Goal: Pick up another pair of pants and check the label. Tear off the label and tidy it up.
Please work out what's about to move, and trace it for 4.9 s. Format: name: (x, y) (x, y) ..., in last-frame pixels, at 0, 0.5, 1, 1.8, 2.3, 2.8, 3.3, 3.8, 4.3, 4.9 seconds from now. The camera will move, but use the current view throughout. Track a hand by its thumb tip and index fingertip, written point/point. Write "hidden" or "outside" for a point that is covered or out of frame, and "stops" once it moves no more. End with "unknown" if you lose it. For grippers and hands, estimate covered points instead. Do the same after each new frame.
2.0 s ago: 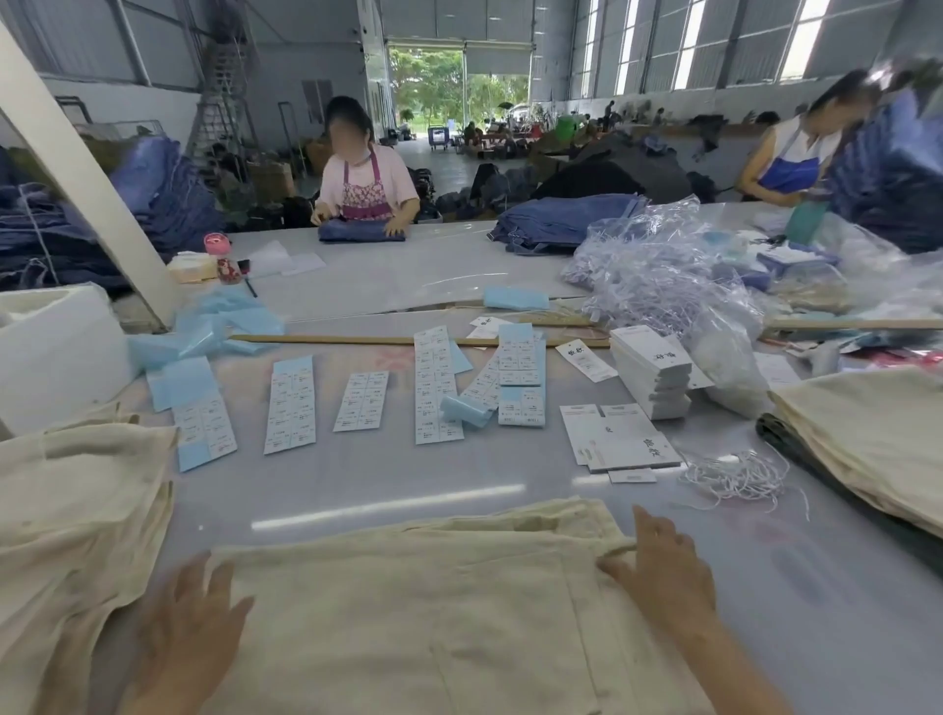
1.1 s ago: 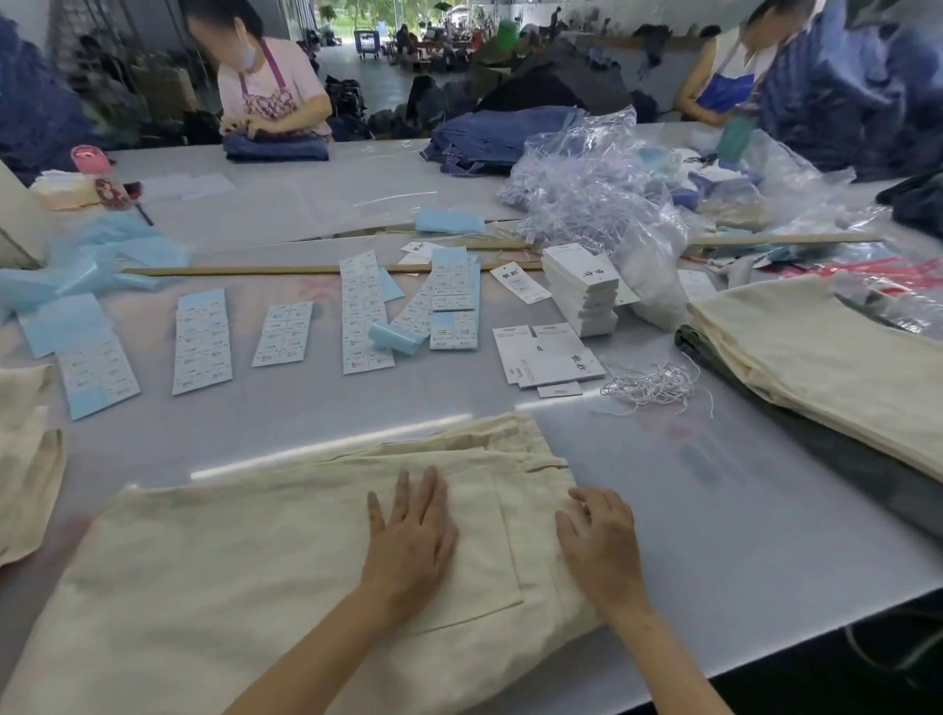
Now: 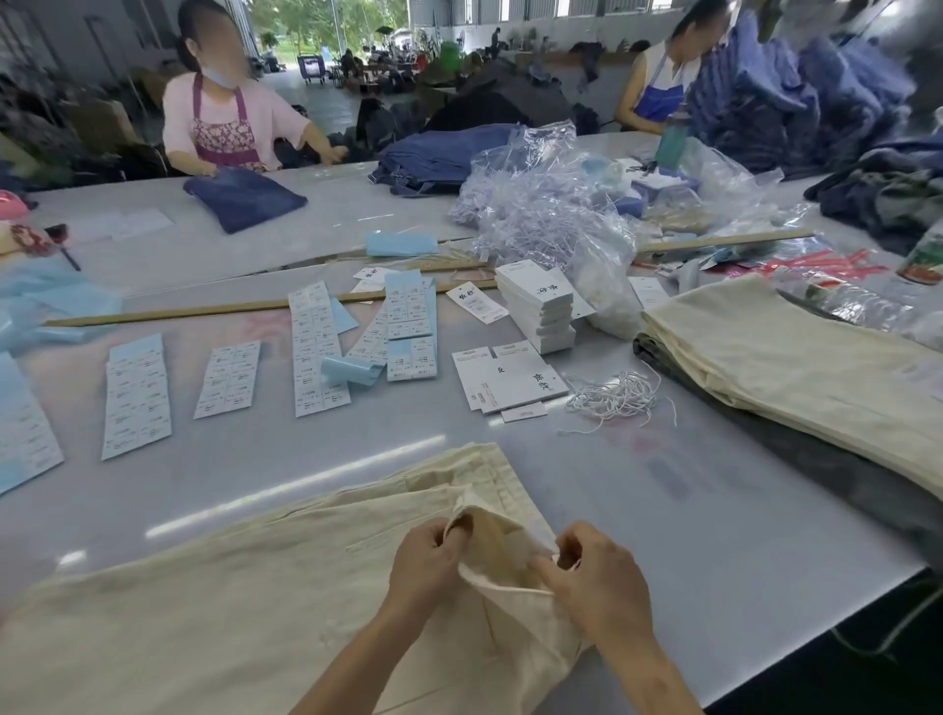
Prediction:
cream pants: (302, 619) (299, 618) (301, 614) (305, 613) (339, 558) (335, 564) (337, 592) (350, 583) stops
left hand: (463, 519)/(465, 546) (488, 595)/(496, 592) (476, 599)/(491, 591) (468, 585)/(474, 603) (376, 503)/(359, 479) (258, 550)/(260, 498) (262, 557)/(263, 519) (258, 557)/(248, 536) (275, 572)/(256, 535) (273, 575)/(261, 533)
right hand: (532, 551)/(554, 552) (492, 592)/(485, 609) (486, 591)/(475, 577) (478, 593)/(487, 582) unknown

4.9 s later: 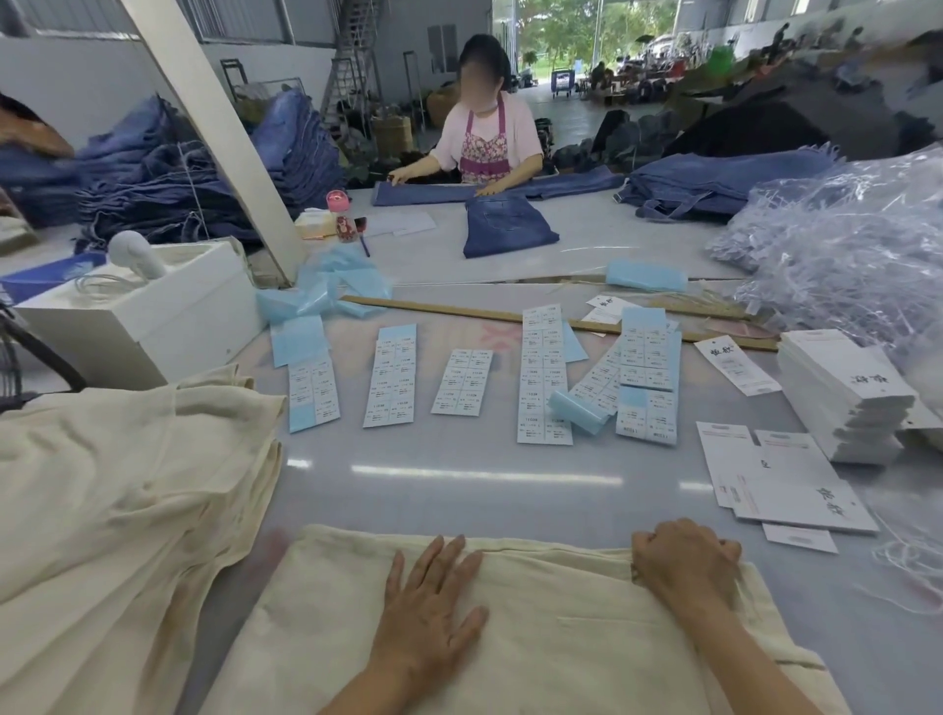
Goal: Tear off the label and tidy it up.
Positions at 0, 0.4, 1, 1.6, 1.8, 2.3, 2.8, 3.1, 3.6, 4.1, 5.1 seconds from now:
small white size sticker: hidden hidden (481, 390) (478, 390) (477, 388) (475, 383) (474, 383) (478, 380) (474, 382) (640, 414) (784, 499)
white printed hang tag: (813, 482) (813, 482) (813, 482) (813, 482) (813, 482) (813, 482) (813, 482) (813, 482) (813, 482) (813, 482) (790, 502)
left hand: (481, 611)/(476, 559) (443, 413)/(447, 420) (472, 396)/(450, 384) (463, 377)/(460, 383) (465, 379)/(465, 382) (460, 376)/(458, 370) (462, 371)/(445, 364) (462, 371)/(445, 364) (454, 377)/(439, 367) (507, 383)/(500, 358) (761, 467)/(757, 475)
right hand: (652, 529)/(659, 556) (576, 468)/(586, 485) (469, 401)/(488, 389) (471, 396)/(475, 380) (472, 389)/(473, 376) (476, 391)/(474, 386) (475, 387)/(472, 383) (473, 384)/(477, 364) (475, 391)/(475, 388) (655, 412)/(659, 409) (802, 492)/(815, 488)

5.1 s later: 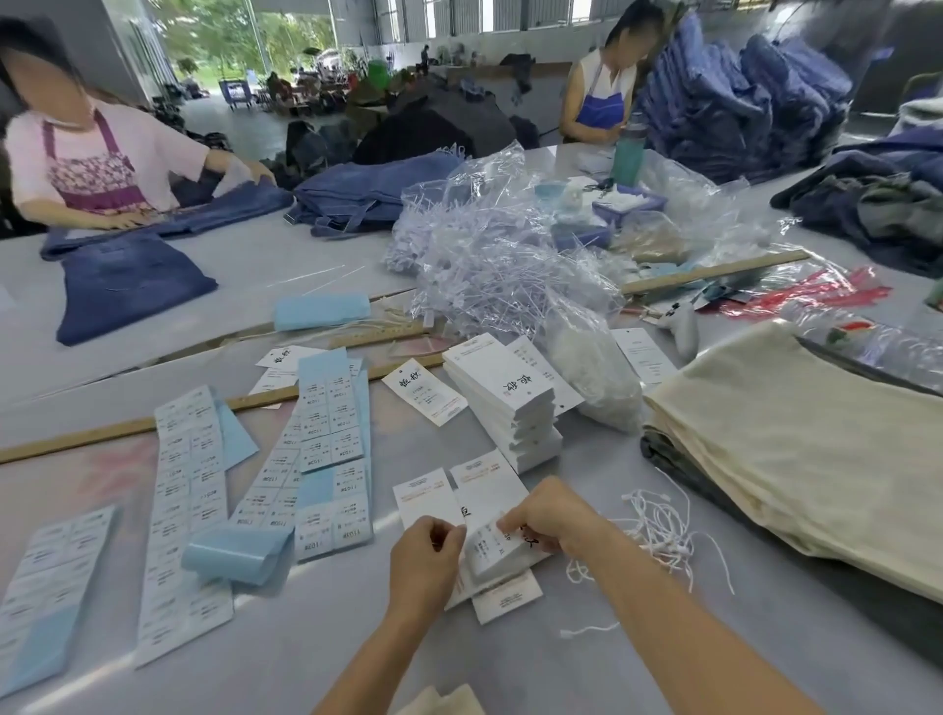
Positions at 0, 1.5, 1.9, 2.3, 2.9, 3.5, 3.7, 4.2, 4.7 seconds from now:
small white size sticker: (489, 545) (497, 545) (499, 554) (462, 529) (442, 599) outside outside outside outside
white printed hang tag: (494, 548) (502, 545) (496, 560) (460, 534) (441, 605) outside outside outside outside
white tag string: hidden (600, 526) (576, 513) (567, 502) (515, 494) (459, 648) outside outside outside
left hand: (458, 522)/(455, 537) (516, 580)/(476, 510) (491, 529)/(475, 544) (450, 534)/(441, 514) (479, 558)/(450, 512) (417, 645)/(401, 647) outside outside outside
right hand: (500, 532)/(510, 519) (612, 526)/(601, 517) (598, 497)/(582, 492) (579, 485)/(570, 494) (502, 488)/(502, 499) (415, 611)/(408, 636) (420, 677)/(403, 708) outside outside

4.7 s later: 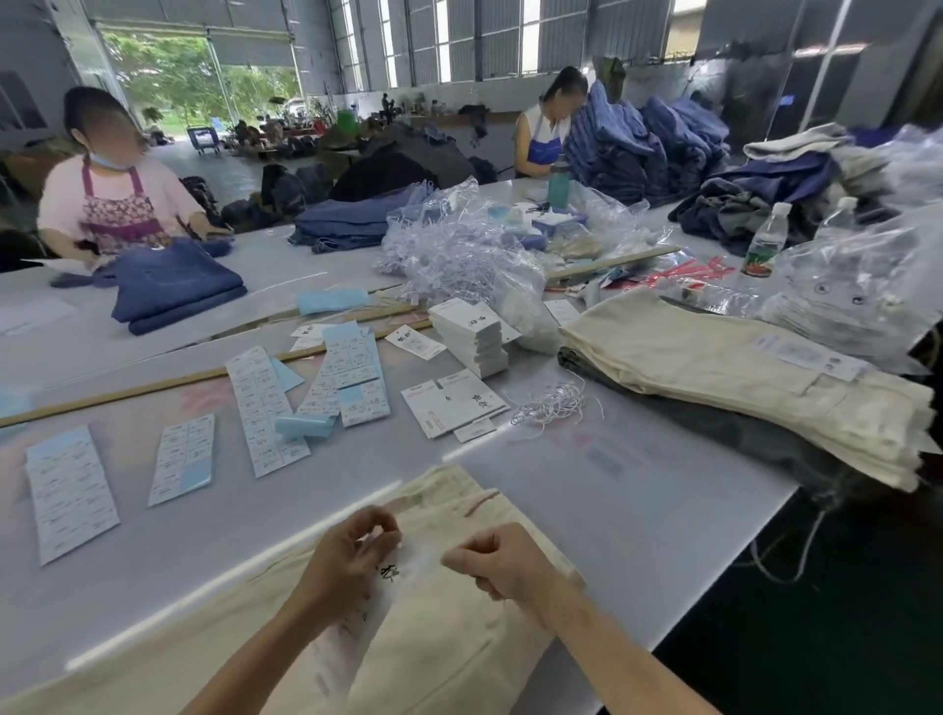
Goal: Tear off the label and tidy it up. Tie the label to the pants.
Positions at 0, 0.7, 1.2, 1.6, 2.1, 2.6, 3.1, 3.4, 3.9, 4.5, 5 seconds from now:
cream pants: (309, 641) (347, 605) (371, 555) (361, 541) (354, 539) (347, 519) stops
small white size sticker: (358, 616) hidden hidden (418, 557) (416, 563) (416, 555) stops
white printed hang tag: (357, 622) (413, 600) (427, 577) (413, 563) (413, 570) (412, 564) stops
white tag string: (424, 560) (476, 521) (480, 503) (470, 496) (464, 496) (453, 470) stops
left hand: (393, 539)/(394, 546) (441, 515)/(441, 519) (478, 487)/(472, 491) (463, 483)/(467, 489) (451, 482)/(453, 487) (442, 481)/(444, 463) (447, 466)/(444, 470) (447, 475)/(448, 468) (456, 473)/(455, 470) (453, 472)/(448, 464) (455, 473)/(427, 461)
right hand: (442, 555)/(460, 567) (490, 526)/(485, 524) (479, 501)/(479, 504) (474, 504)/(482, 488) (481, 495)/(482, 482) (460, 474)/(451, 466) (465, 468)/(458, 459) (461, 468)/(458, 463) stops

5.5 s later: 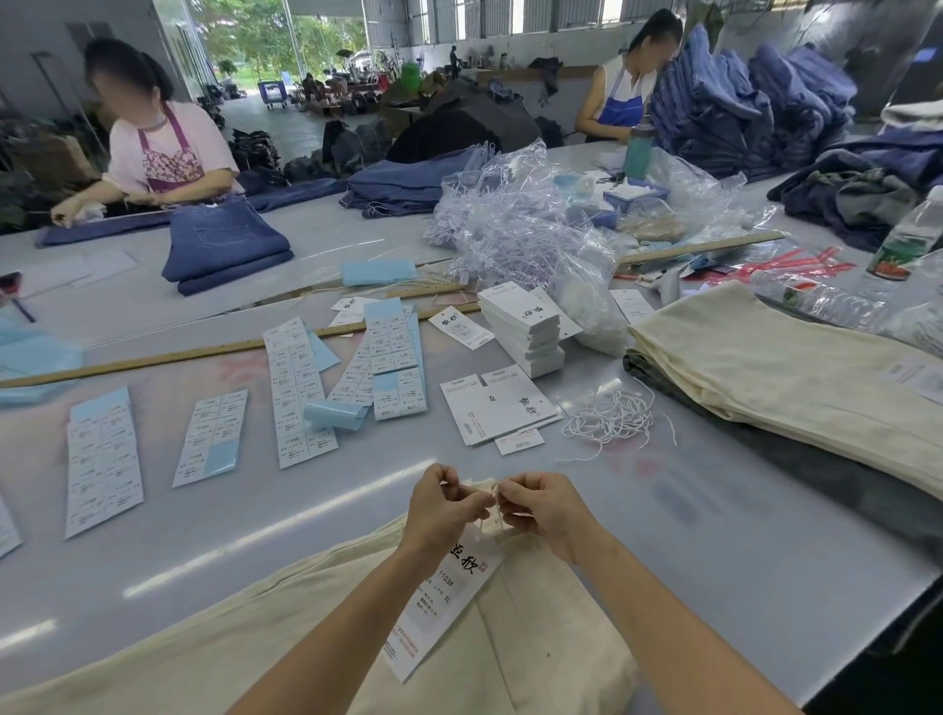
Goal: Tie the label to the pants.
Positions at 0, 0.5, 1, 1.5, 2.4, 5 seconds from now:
cream pants: (339, 637) (339, 637) (339, 637) (339, 637) (339, 637) (786, 395)
small white size sticker: (438, 594) (437, 595) (439, 595) (441, 601) (487, 624) outside
white printed hang tag: (438, 601) (438, 602) (441, 601) (440, 607) (487, 628) outside
left hand: (489, 500)/(458, 485) (486, 499)/(457, 486) (478, 491)/(456, 491) (470, 477)/(479, 484) (481, 505)/(478, 503) (609, 281)/(594, 247)
right hand: (496, 486)/(494, 495) (492, 490)/(490, 499) (481, 497)/(482, 506) (479, 492)/(483, 512) (484, 496)/(480, 514) outside

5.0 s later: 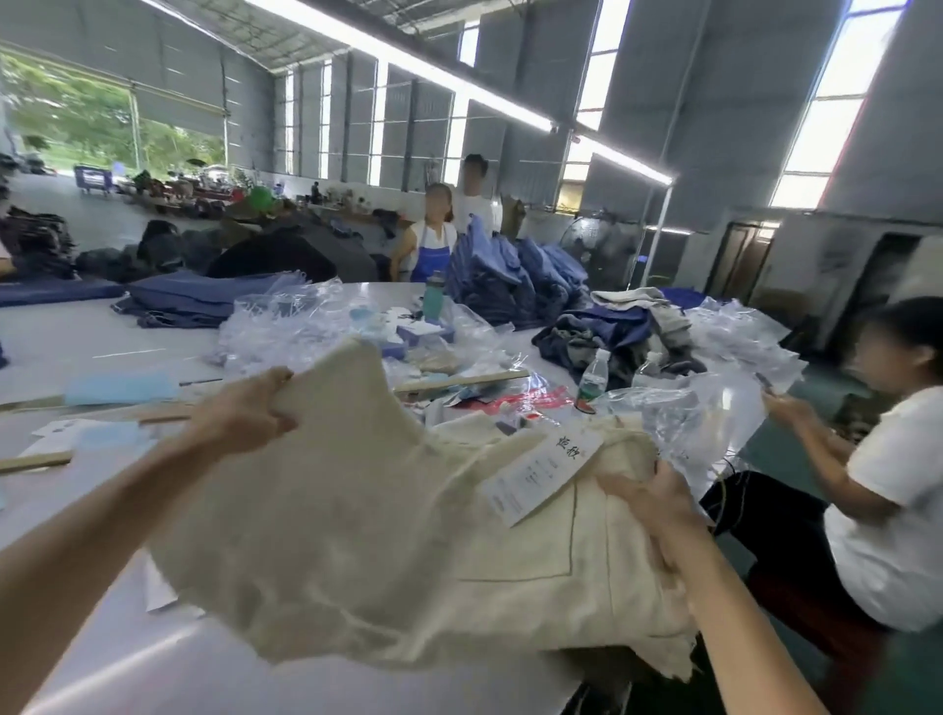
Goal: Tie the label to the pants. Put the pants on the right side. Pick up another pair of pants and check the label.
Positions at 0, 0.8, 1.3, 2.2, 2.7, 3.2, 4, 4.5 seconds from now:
cream pants: (420, 531) (515, 502) (475, 475) hidden hidden hidden hidden hidden
small white size sticker: (542, 472) (604, 487) hidden hidden hidden hidden hidden hidden
white printed hang tag: (539, 473) (601, 488) hidden hidden hidden hidden hidden hidden
left hand: (310, 421)/(303, 388) (469, 512)/(457, 488) unknown
right hand: (596, 477)/(622, 471) (649, 498)/(692, 482) unknown

